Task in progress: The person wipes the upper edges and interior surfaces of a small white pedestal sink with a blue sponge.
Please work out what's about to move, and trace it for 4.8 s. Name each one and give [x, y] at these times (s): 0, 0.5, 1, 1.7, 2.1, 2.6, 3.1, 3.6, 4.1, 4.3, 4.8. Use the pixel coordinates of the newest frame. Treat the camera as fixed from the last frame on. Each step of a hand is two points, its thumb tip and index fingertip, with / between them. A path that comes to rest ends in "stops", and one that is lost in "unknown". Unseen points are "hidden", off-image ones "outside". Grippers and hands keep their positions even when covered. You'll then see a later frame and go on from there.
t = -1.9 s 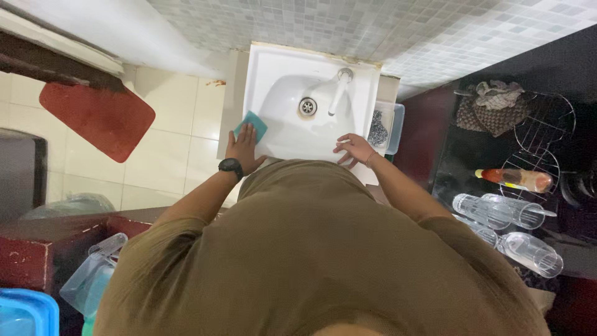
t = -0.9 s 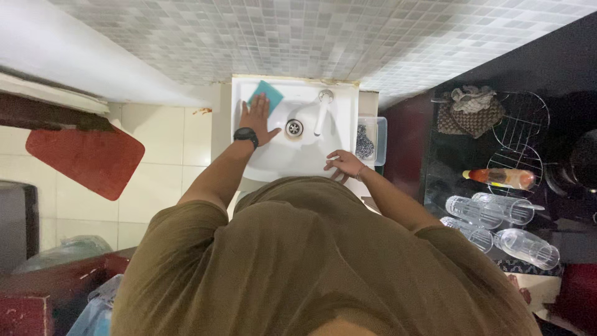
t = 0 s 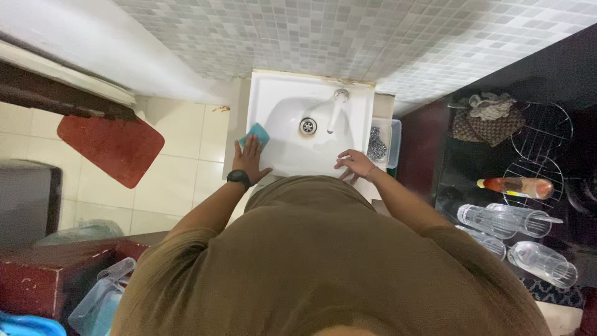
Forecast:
blue sponge: [255, 138] [263, 97] [260, 98] [257, 135] [261, 123] [264, 101] [264, 106] [265, 117] [269, 90] [268, 93] [262, 141]
left hand: [272, 169]/[260, 141] [282, 127]/[265, 98] [280, 127]/[262, 100] [274, 167]/[260, 142] [276, 157]/[262, 129] [278, 138]/[267, 107] [276, 144]/[266, 114] [270, 155]/[266, 126] [274, 128]/[271, 95] [275, 133]/[270, 101] [266, 179]/[263, 149]

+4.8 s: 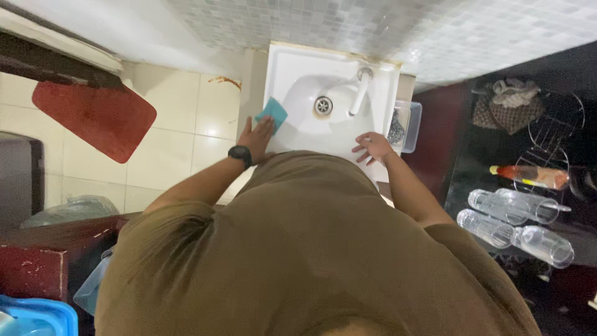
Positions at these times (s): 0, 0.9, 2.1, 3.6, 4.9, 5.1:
blue sponge: [271, 114] [310, 66] [273, 116] [279, 98] [341, 69] [341, 70]
left hand: [275, 154]/[272, 123] [315, 114]/[312, 77] [280, 155]/[272, 125] [281, 141]/[277, 107] [327, 114]/[339, 74] [328, 115]/[337, 76]

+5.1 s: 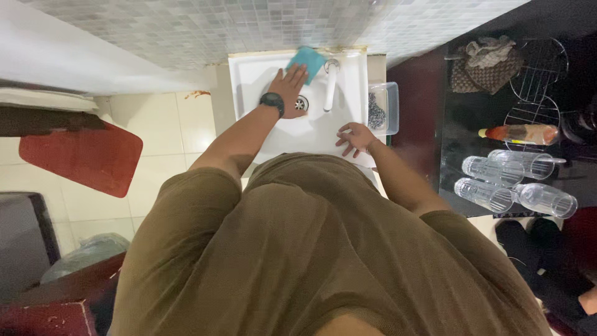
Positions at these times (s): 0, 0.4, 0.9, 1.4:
blue sponge: [307, 63] [248, 80] [253, 139] [294, 146]
left hand: [303, 113]/[305, 71] [262, 127]/[249, 90] [260, 168]/[260, 146] [289, 146]/[291, 144]
right hand: [339, 134]/[341, 131] [340, 136]/[341, 132] [339, 135]/[340, 134] [312, 154]/[314, 119]

